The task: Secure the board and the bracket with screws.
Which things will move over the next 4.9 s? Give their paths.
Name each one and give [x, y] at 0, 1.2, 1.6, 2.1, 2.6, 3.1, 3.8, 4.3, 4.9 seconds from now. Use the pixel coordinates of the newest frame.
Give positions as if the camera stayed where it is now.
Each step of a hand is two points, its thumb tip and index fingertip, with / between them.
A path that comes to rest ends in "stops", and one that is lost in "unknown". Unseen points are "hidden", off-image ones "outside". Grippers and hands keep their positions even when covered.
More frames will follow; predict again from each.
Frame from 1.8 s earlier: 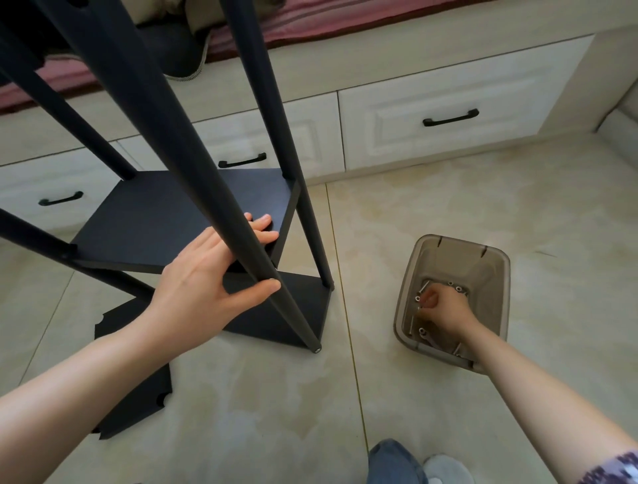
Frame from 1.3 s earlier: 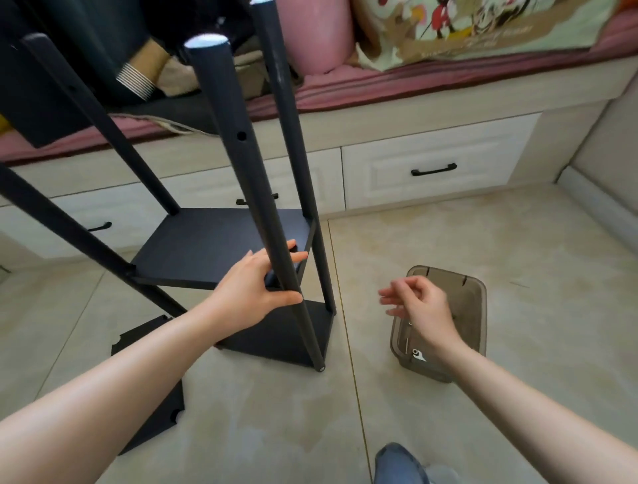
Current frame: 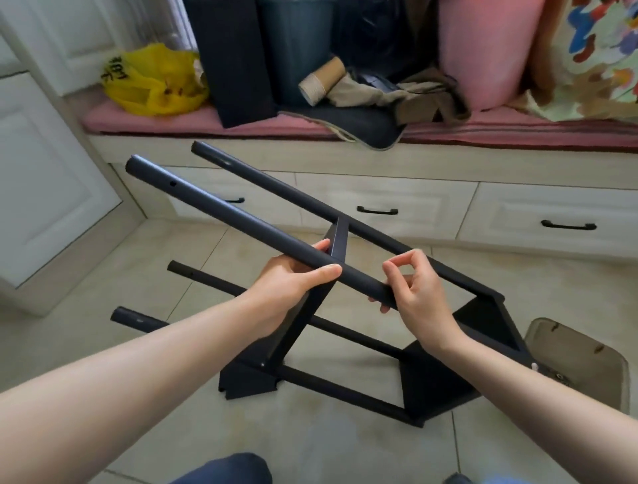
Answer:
black metal shelf rack: [317, 299] [247, 360] [241, 368] [235, 372] [235, 368] [250, 364] [253, 382] [255, 388] [254, 392]
small silver nut: hidden [283, 303] [282, 332] [278, 357] [275, 373] [297, 366] hidden hidden hidden
left hand: [341, 272]/[332, 243] [236, 346]/[240, 327] [231, 376]/[236, 370] [232, 394]/[232, 427] [229, 408]/[249, 334] [259, 421]/[263, 366] [261, 437]/[267, 361] [264, 440]/[268, 378] [263, 450]/[270, 388]
right hand: [386, 264]/[389, 269] [277, 306]/[287, 305] [276, 338]/[286, 334] [273, 362]/[283, 359] [271, 380]/[281, 376] [294, 374]/[304, 370] [285, 393]/[289, 399] [266, 418]/[260, 415] [264, 431]/[260, 427]

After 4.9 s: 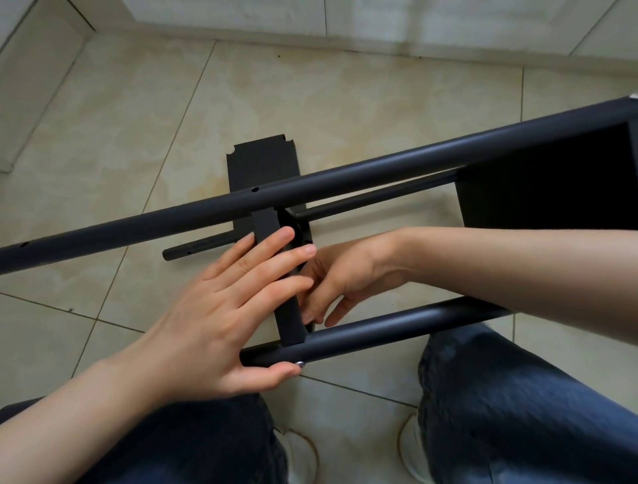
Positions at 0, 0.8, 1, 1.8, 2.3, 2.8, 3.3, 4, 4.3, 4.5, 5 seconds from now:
left hand: [305, 353]/[307, 272] [303, 357]/[302, 284] [302, 358]/[303, 284] [301, 355]/[305, 281] [306, 352]/[295, 237] [301, 352]/[298, 238] stops
right hand: [302, 322]/[297, 319] [295, 323]/[302, 326] [294, 323]/[305, 327] [294, 320]/[300, 324] [290, 321]/[303, 323] [298, 319]/[305, 322] [298, 321]/[304, 327] [288, 313]/[303, 326] [293, 319]/[303, 324] [294, 320]/[302, 321] [289, 316]/[300, 325]

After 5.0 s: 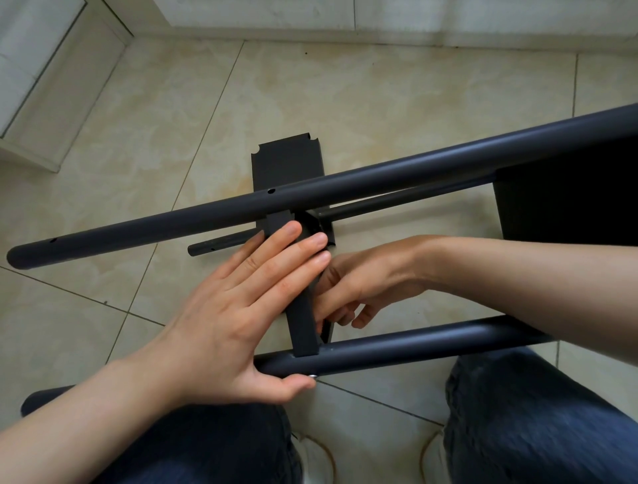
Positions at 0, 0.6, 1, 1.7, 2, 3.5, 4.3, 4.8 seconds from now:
black metal shelf rack: [299, 283] [298, 281] [298, 278] [297, 276] [296, 270] [298, 264] stops
left hand: [318, 366]/[320, 246] [317, 363]/[318, 244] [316, 359]/[318, 239] [315, 360]/[320, 240] [311, 355]/[320, 236] [318, 350]/[325, 238] [242, 355]/[257, 362] [243, 324]/[220, 314]
right hand: [306, 324]/[317, 335] [313, 327]/[310, 324] [314, 328]/[312, 327] [311, 321]/[312, 323] [311, 315]/[307, 312] [369, 327]/[352, 311] [406, 331]/[368, 291] [404, 315]/[370, 298]

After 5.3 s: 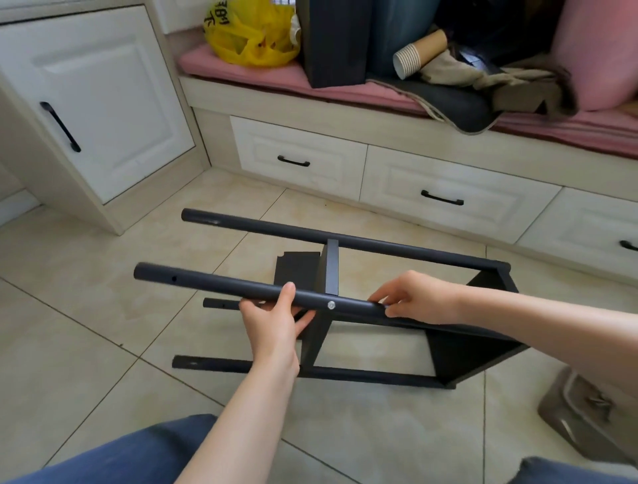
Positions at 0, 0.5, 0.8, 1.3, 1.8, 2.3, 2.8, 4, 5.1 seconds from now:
black metal shelf rack: [325, 299] [378, 245] [423, 238] [500, 277] [504, 278] [489, 262] [492, 269] [473, 241] [477, 238]
left hand: [289, 285]/[265, 283] [369, 198]/[342, 183] [427, 191]/[402, 167] [499, 239]/[483, 197] [455, 245]/[466, 206] [417, 256]/[425, 222] [410, 278]/[410, 256] [492, 289]/[491, 299] [495, 282]/[491, 292]
right hand: [389, 310]/[369, 302] [440, 290]/[426, 275] [462, 306]/[456, 292] [612, 273]/[615, 252] [589, 279]/[595, 248] [546, 295]/[571, 263] [546, 285]/[556, 252] [544, 250]/[551, 230] [543, 245]/[550, 231]

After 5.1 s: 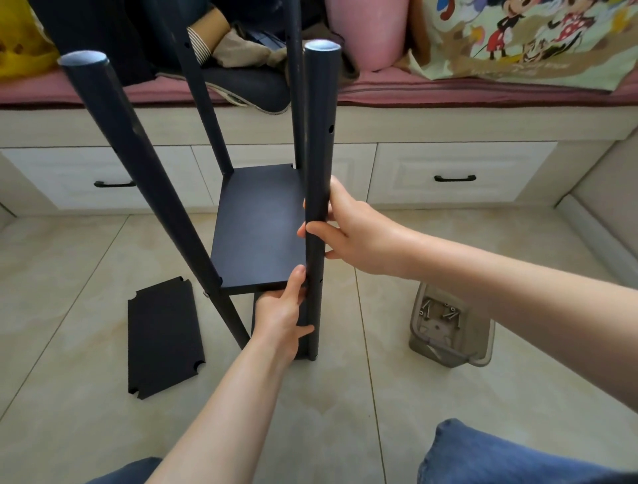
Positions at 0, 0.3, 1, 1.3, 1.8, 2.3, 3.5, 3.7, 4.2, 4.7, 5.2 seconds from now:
translucent brown plastic bin: [452, 321] [452, 321] [452, 321] [451, 313] [411, 337] [405, 358] stops
long silver screw: hidden hidden hidden hidden hidden hidden hidden hidden [351, 304] [329, 289] [328, 289]
left hand: [303, 263]/[309, 273] [304, 261]/[304, 268] [304, 285]/[307, 279] [308, 286]/[307, 278] [308, 287]/[308, 278] [306, 288]/[308, 282] [305, 290]/[309, 282] [308, 286]/[312, 277] [304, 272]/[307, 274] stops
right hand: [305, 221]/[309, 204] [323, 223]/[323, 206] [422, 339]/[433, 335] [431, 344]/[421, 341] [384, 386]/[376, 372] [393, 354]/[389, 348] [394, 356]/[386, 350] [399, 348]/[402, 350] [359, 308]/[363, 307] [332, 303]/[340, 298] [327, 304]/[338, 302]

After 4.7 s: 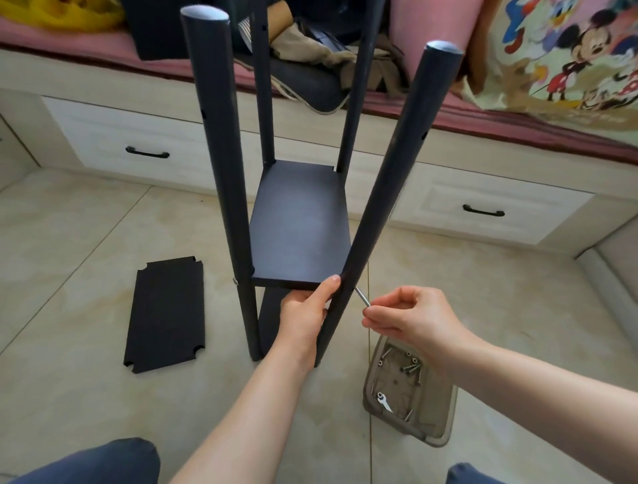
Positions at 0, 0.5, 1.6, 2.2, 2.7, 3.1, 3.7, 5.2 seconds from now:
long silver screw: [363, 297] [362, 298] [356, 293] [357, 293] [356, 292] [355, 291] [358, 292] [351, 291]
right hand: [364, 312]/[373, 309] [359, 312]/[369, 313] [358, 295]/[362, 297] [360, 293]/[363, 295] [358, 290]/[358, 293] [357, 294]/[358, 292] [363, 295]/[360, 292] [349, 289]/[341, 261]

